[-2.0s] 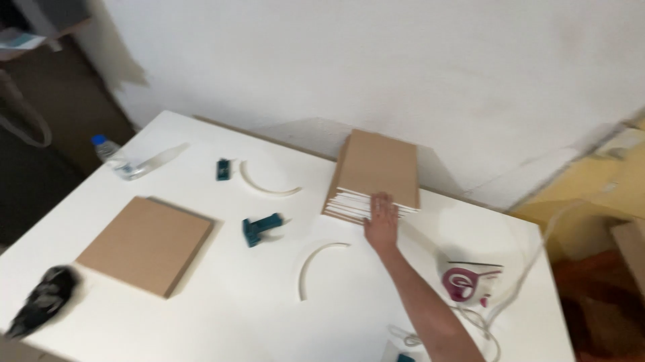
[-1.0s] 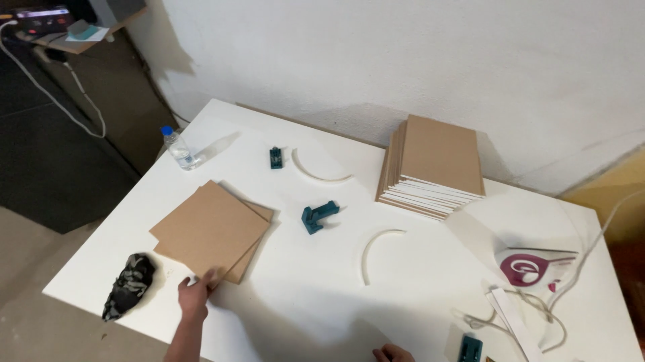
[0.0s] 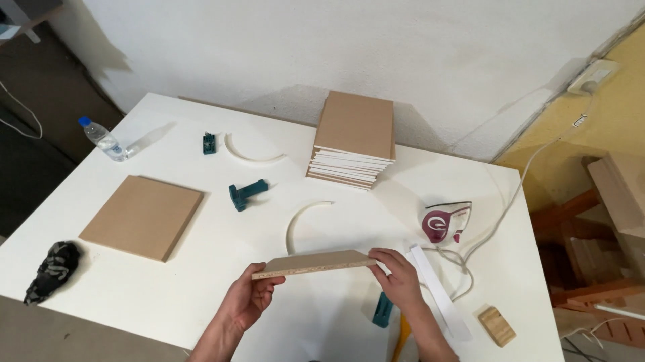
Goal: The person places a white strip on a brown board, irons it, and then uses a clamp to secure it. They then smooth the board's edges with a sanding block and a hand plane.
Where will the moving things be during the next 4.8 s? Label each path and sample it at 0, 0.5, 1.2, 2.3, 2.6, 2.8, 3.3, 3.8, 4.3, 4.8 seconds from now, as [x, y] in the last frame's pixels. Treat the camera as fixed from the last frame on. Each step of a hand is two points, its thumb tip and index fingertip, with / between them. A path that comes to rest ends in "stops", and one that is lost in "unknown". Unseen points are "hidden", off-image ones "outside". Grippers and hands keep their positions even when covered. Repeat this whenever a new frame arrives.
square brown board: [314, 263] [317, 256] [310, 246] [307, 245] [310, 246] [310, 246] [313, 248] [317, 248] stops
white edge banding strip: [295, 216] [295, 216] [297, 212] [296, 209] [298, 208] [297, 209] [259, 184] [336, 218] [326, 228] [323, 229]
left hand: [264, 265]/[273, 269] [270, 248]/[282, 260] [277, 236]/[275, 237] [285, 235]/[283, 236] [286, 236]/[284, 236] [284, 236]/[283, 236] [263, 215]/[263, 217] [286, 239]/[294, 228] [271, 241]/[277, 235] [272, 239]/[277, 233]
right hand: [371, 264]/[370, 255] [367, 253]/[367, 244] [362, 235]/[366, 226] [360, 237]/[365, 226] [363, 240]/[368, 229] [363, 240]/[368, 230] [366, 240]/[369, 230] [364, 236]/[366, 228] [362, 239]/[366, 227] [367, 225]/[365, 225]

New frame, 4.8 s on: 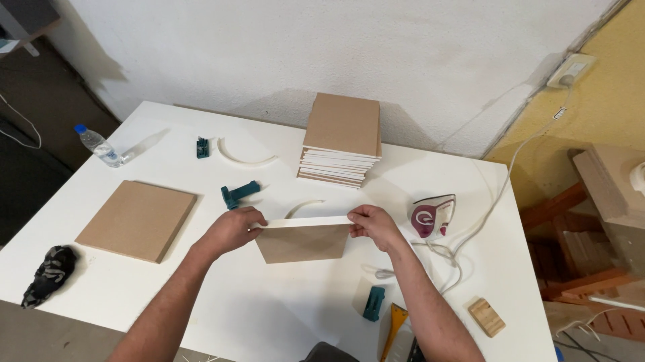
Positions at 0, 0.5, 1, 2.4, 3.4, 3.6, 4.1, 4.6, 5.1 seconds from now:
square brown board: [303, 241] [302, 240] [302, 242] [315, 240] [309, 244] [311, 245] [312, 242] [296, 243] [290, 245]
white edge banding strip: [305, 221] [305, 221] [306, 224] [318, 220] [299, 223] [248, 226] [250, 224] [259, 222] hidden
folded white paper strip: [425, 271] [425, 271] [425, 271] [421, 268] [351, 227] [342, 226] [327, 223] [319, 223] [294, 226]
left hand: [257, 232]/[262, 226] [255, 232]/[262, 226] [257, 235]/[266, 230] [284, 230]/[289, 228] [288, 231]/[291, 226] [287, 233]/[290, 226] [279, 236]/[281, 231] [252, 240]/[250, 219] [261, 241]/[248, 208]
right hand: [349, 217]/[347, 217] [348, 216]/[347, 219] [349, 219]/[347, 221] [427, 299]/[442, 283] [371, 228]/[357, 221] [350, 245]/[343, 223] [333, 228]/[327, 224] [322, 226]/[320, 224] [295, 230]/[290, 227]

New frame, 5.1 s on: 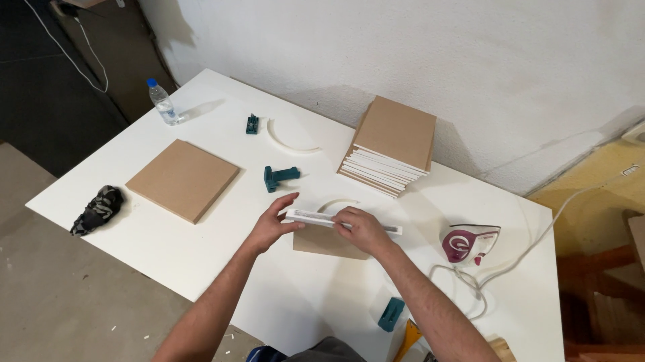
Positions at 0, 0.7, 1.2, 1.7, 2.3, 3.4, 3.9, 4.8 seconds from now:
square brown board: [329, 239] [336, 239] [336, 239] [336, 239] [339, 240] [347, 243] [342, 245] [337, 243]
purple and white iron: [469, 243] [469, 243] [469, 243] [469, 243] [469, 243] [468, 236] [432, 242] [398, 231]
left hand: [305, 229]/[297, 194] [305, 224]/[306, 211] [301, 224]/[301, 212] [303, 224]/[304, 214] [303, 234]/[313, 204] [348, 230]/[355, 225] [349, 228]/[356, 224] [347, 231]/[348, 224]
right hand: [336, 226]/[333, 222] [386, 234]/[381, 226] [383, 231]/[378, 224] [385, 233]/[382, 224] [385, 231]/[382, 223] [458, 248]/[464, 244] [422, 219]/[439, 225] [388, 214]/[408, 208]

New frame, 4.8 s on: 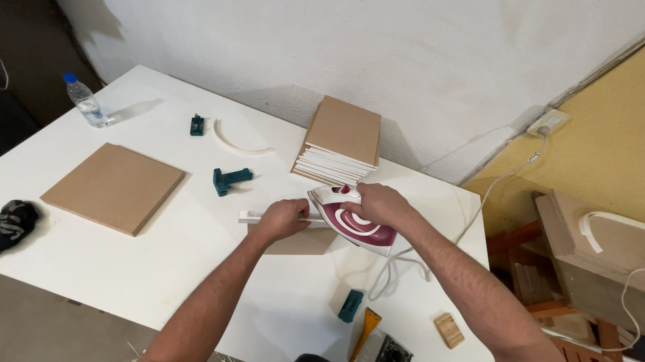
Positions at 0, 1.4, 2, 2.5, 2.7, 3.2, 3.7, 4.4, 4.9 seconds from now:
square brown board: [294, 238] [281, 237] [278, 241] [274, 241] [274, 241] [280, 237] [290, 237] stops
folded white paper strip: [302, 219] [267, 217] [247, 217] [252, 216] [254, 216] [259, 214] [290, 216] [291, 216] [280, 216]
purple and white iron: [353, 219] [301, 214] [259, 213] [252, 211] [253, 211] [289, 213] [356, 216] [361, 213] [325, 211]
left hand: [304, 225]/[305, 218] [258, 226]/[254, 218] stops
right hand: [343, 205]/[361, 198] [293, 202]/[316, 194] [253, 202]/[279, 192] [247, 201]/[272, 191] [245, 201]/[273, 190] [280, 202]/[304, 192] [344, 205]/[364, 198] [347, 201]/[365, 195] [313, 201]/[332, 191]

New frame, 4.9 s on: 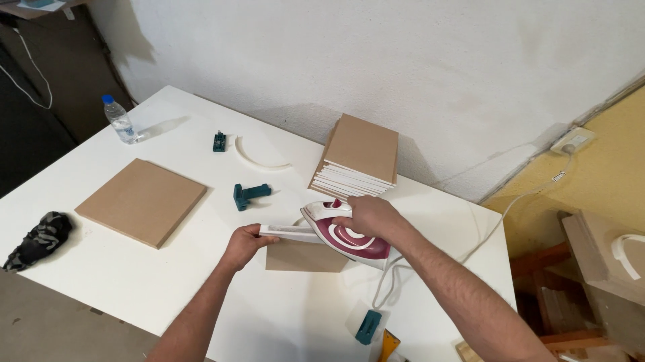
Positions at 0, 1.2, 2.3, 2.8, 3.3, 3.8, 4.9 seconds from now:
square brown board: [306, 254] [297, 261] [307, 254] [298, 260] [292, 262] [305, 255] [312, 252]
folded white paper strip: [299, 234] hidden [307, 234] [267, 232] [287, 234] [306, 235] [305, 236]
purple and white iron: [347, 232] [281, 230] [370, 235] [301, 232] [278, 229] [376, 234] [435, 243]
right hand: [334, 222]/[352, 211] [265, 220]/[287, 209] [357, 223]/[373, 213] [285, 222]/[306, 210] [260, 219]/[283, 208] [364, 224]/[381, 214] [427, 252]/[435, 259]

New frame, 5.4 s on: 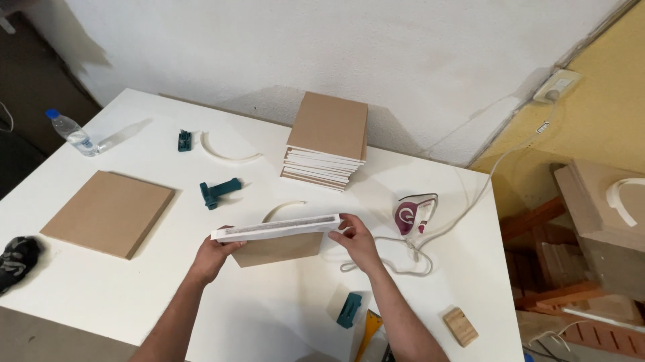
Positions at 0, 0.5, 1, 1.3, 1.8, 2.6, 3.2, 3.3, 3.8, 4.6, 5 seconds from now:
square brown board: [277, 246] [271, 250] [268, 250] [270, 250] [268, 251] [272, 255] [256, 252] [259, 250] [269, 250] [275, 256] [273, 258]
white edge banding strip: hidden [265, 230] [263, 234] [264, 233] [264, 234] [234, 240] [253, 236] [258, 234] [265, 234] [235, 239] hidden
folded white paper strip: [276, 228] [354, 232] [315, 204] stops
small wooden block: [461, 326] [461, 326] [448, 314] [443, 303] [323, 228] [224, 235] [279, 238] [294, 235] [321, 228] [219, 238] [206, 239]
left hand: [244, 245]/[240, 232] [245, 248]/[243, 238] [242, 245]/[236, 243] [241, 244]/[235, 246] [244, 247]/[241, 243] [255, 249]/[250, 244] [246, 246]/[242, 243] [246, 246]/[241, 242] [244, 248]/[240, 244] [258, 250]/[255, 245] [248, 248]/[246, 243]
right hand: [329, 233]/[339, 217] [385, 265]/[383, 269] [431, 315]/[465, 307] [434, 309]/[439, 309] [319, 246]/[318, 218] [220, 255]/[226, 228] [276, 253]/[277, 224] [292, 250]/[292, 222] [317, 246]/[318, 218] [213, 259]/[224, 229] [198, 259]/[210, 227]

